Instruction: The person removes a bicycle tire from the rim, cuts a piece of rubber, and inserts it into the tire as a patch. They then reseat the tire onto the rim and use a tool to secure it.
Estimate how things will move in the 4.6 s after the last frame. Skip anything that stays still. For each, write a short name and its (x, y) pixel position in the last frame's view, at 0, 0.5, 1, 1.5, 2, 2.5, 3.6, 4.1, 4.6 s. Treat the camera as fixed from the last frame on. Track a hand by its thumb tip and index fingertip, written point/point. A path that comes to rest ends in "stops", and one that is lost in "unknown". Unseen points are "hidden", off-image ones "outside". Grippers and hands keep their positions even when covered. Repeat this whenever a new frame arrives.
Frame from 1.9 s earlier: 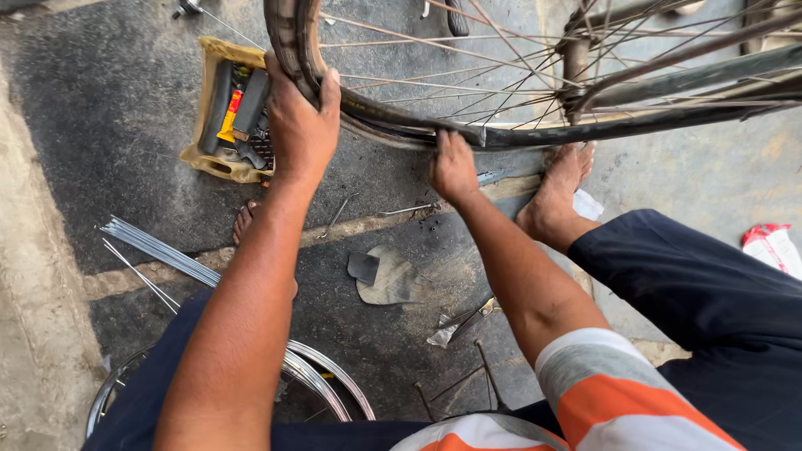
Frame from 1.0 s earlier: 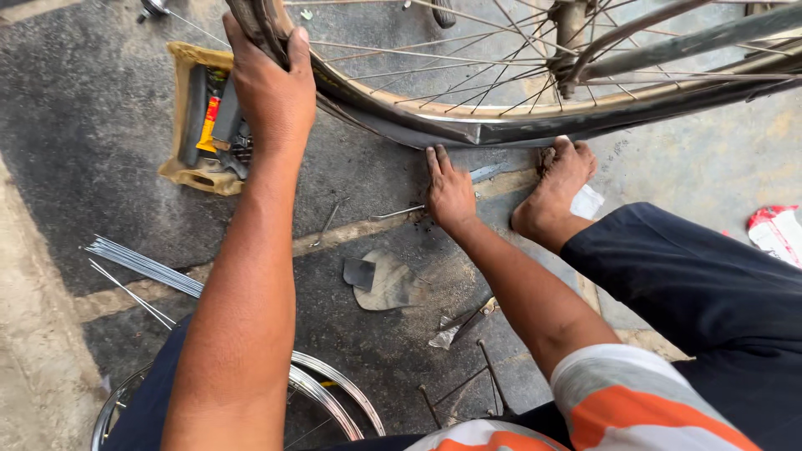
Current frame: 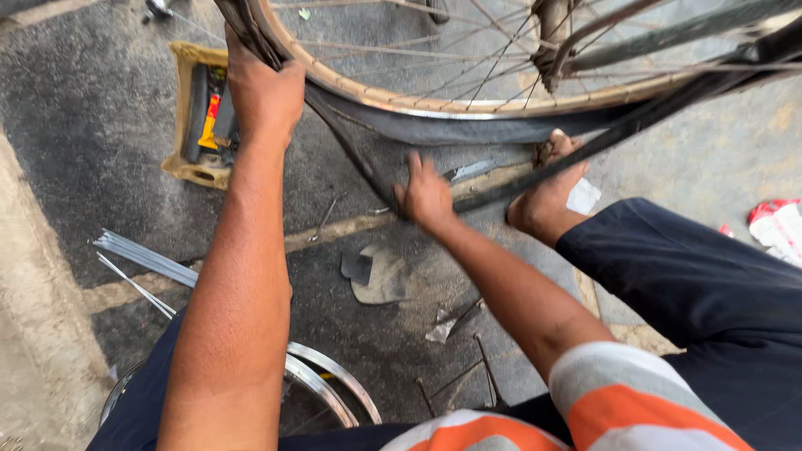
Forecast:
spoked bicycle wheel: (526, 40) (518, 42) (518, 53) (519, 53) (516, 50) (525, 59) (509, 60) (527, 59) (545, 51)
black bicycle tire: (395, 128) (429, 134) (391, 140) (403, 134) (398, 131) (387, 135) (409, 135) (430, 134) (425, 132)
black inner tube: (411, 215) (390, 197) (396, 198) (396, 198) (398, 202) (611, 122) (471, 131) (492, 130) (500, 130)
left hand: (286, 67)/(243, 15) (280, 86)/(269, 41) (290, 87)/(256, 51) (293, 69)/(248, 54) (289, 70)/(247, 56) (299, 74)/(222, 46) (310, 103)/(302, 76) unknown
right hand: (397, 185)/(411, 155) (368, 159)/(354, 127) (402, 159)/(375, 130) (398, 173)/(376, 132) (505, 148)/(526, 158) (592, 109)/(585, 120) (324, 128)/(314, 108) (329, 103)/(333, 53) (323, 96)/(331, 56)

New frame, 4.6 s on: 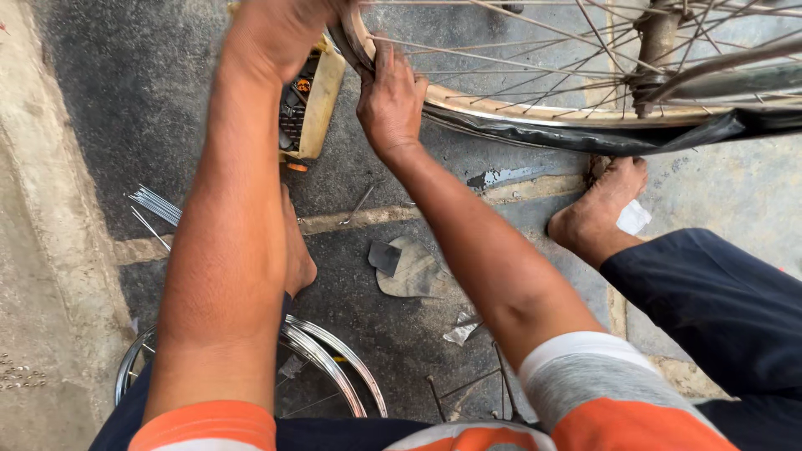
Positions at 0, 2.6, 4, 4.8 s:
spoked bicycle wheel: (620, 53) hidden (585, 58) (584, 62)
black bicycle tire: (470, 128) hidden (448, 135) (453, 138)
black inner tube: (551, 134) (477, 244) (453, 235) (453, 235)
right hand: (365, 76)/(379, 34) (456, 246)/(468, 233) (431, 193)/(436, 152) (440, 167)/(452, 151)

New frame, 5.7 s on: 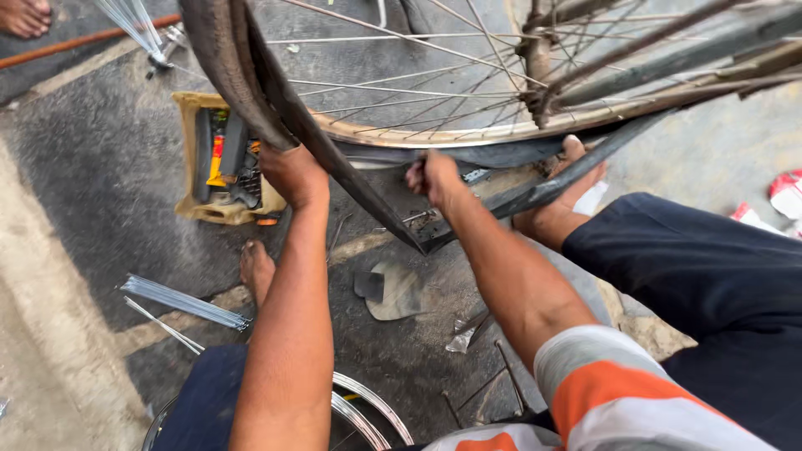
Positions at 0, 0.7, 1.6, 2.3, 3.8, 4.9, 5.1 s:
spoked bicycle wheel: (520, 63) (530, 89) (529, 103) (529, 103) (529, 79) (514, 62) (514, 63)
black bicycle tire: (407, 157) (411, 168) (435, 155) (430, 162) (448, 142) (427, 144) (414, 150)
small dark rubber patch: (368, 286) (368, 286) (368, 286) (378, 256) (384, 136) hidden hidden
left hand: (293, 125)/(288, 135) (318, 131)/(300, 132) (367, 237)/(347, 223) (375, 239)/(373, 240) (360, 147)/(354, 155) (336, 142)/(321, 117) (326, 129)/(316, 107)
right hand: (425, 152)/(416, 164) (409, 196)/(396, 151) (450, 178)/(441, 147) (395, 268)/(387, 257) (387, 153)/(386, 147) (372, 196)/(377, 145) (385, 194)/(378, 148)

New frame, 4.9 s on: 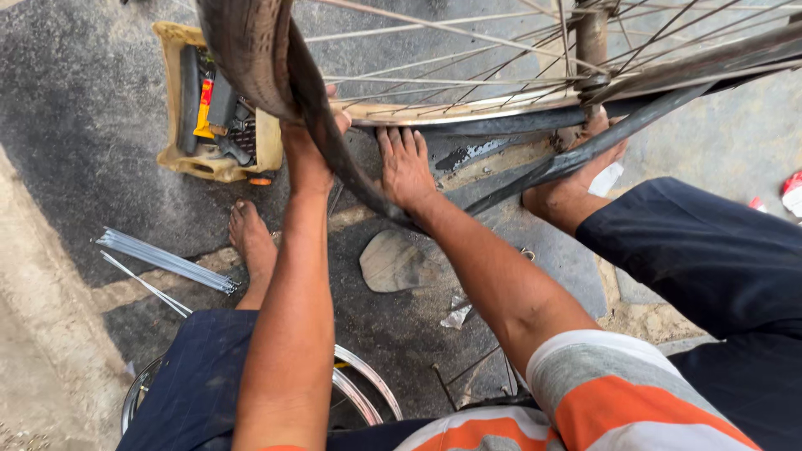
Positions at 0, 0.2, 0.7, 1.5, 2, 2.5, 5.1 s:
spoked bicycle wheel: (551, 48) (551, 48) (550, 35) (571, 47) (565, 59) (561, 64) (574, 76)
black bicycle tire: (445, 129) (431, 134) (421, 133) (437, 156) (408, 171) (417, 181) (391, 241)
black inner tube: (420, 225) (420, 225) (420, 225) (442, 239) (474, 158) (484, 175) (449, 220)
left hand: (343, 118)/(328, 88) (332, 103)/(322, 77) (333, 108)/(322, 81) (322, 115)/(308, 99) (331, 127)/(319, 113) (288, 141)/(342, 121) (319, 64)/outside
right hand: (372, 179)/(383, 125) (386, 178)/(383, 128) (391, 182)/(387, 136) (489, 181)/(481, 205) (438, 155)/(448, 144) (349, 169)/(354, 131) (309, 147)/(320, 100)

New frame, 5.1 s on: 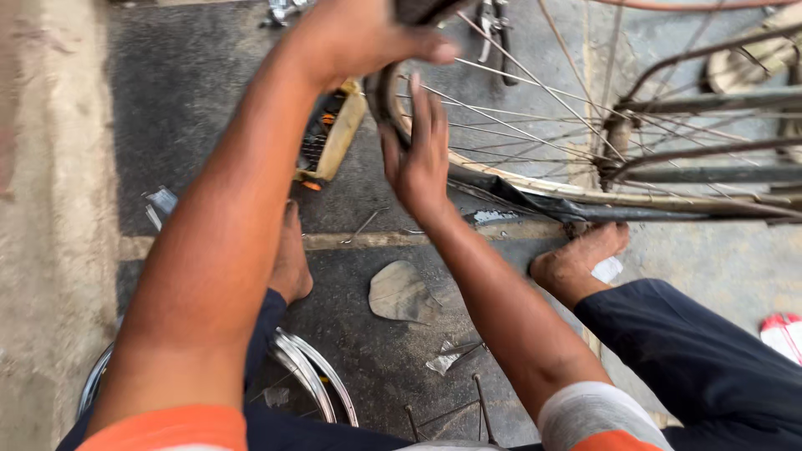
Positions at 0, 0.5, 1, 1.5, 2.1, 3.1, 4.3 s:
spoked bicycle wheel: (608, 125) (590, 115) (596, 122) (582, 121) (587, 123) (597, 102) (607, 138)
black bicycle tire: (464, 183) (432, 159) (430, 160) (423, 158) (442, 176) (461, 168) (465, 186)
black inner tube: (501, 189) (499, 169) (497, 166) (496, 163) (499, 160) (485, 142) (535, 177)
left hand: (446, 64)/outside (416, 136)/(418, 122) (394, 144)/(399, 137) (397, 143)/(396, 131) (382, 114)/(348, 92) (353, 87)/(371, 75) (403, 23)/(379, 16)
right hand: (389, 139)/(416, 102) (436, 183)/(442, 156) (433, 190)/(439, 164) (430, 193)/(434, 158) (399, 160)/(398, 138) (383, 145)/(403, 121) (553, 188)/(560, 202)

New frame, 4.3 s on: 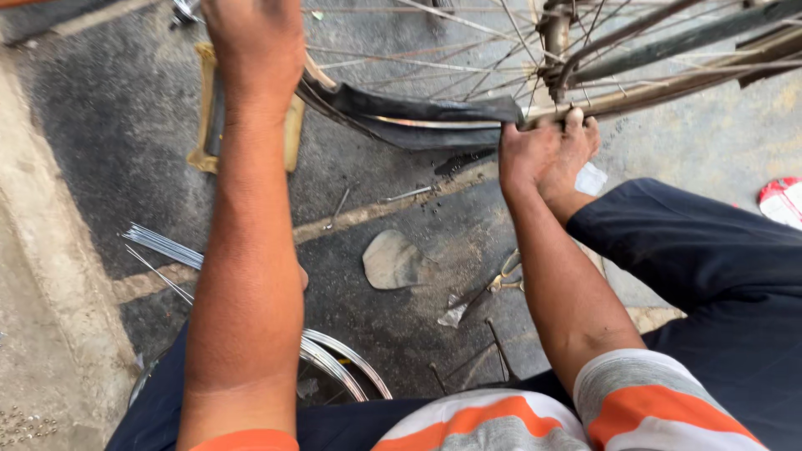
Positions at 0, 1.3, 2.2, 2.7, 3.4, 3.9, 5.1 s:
spoked bicycle wheel: (539, 48) hidden (510, 97) stops
black inner tube: (482, 110) (421, 117) stops
large grey rubber piece: (395, 261) (395, 261) (400, 232) (403, 229) (391, 225) (319, 240) (331, 247)
brass-handled scissors: (494, 284) (494, 284) (485, 270) (485, 267) (483, 279) (482, 288) (409, 278)
right hand: (511, 117)/(522, 130) (403, 197)/(402, 180) (512, 267)/(502, 261) (512, 263)/(495, 255) (512, 276)/(511, 272) (509, 291)/(506, 279) (410, 324)/(421, 279)

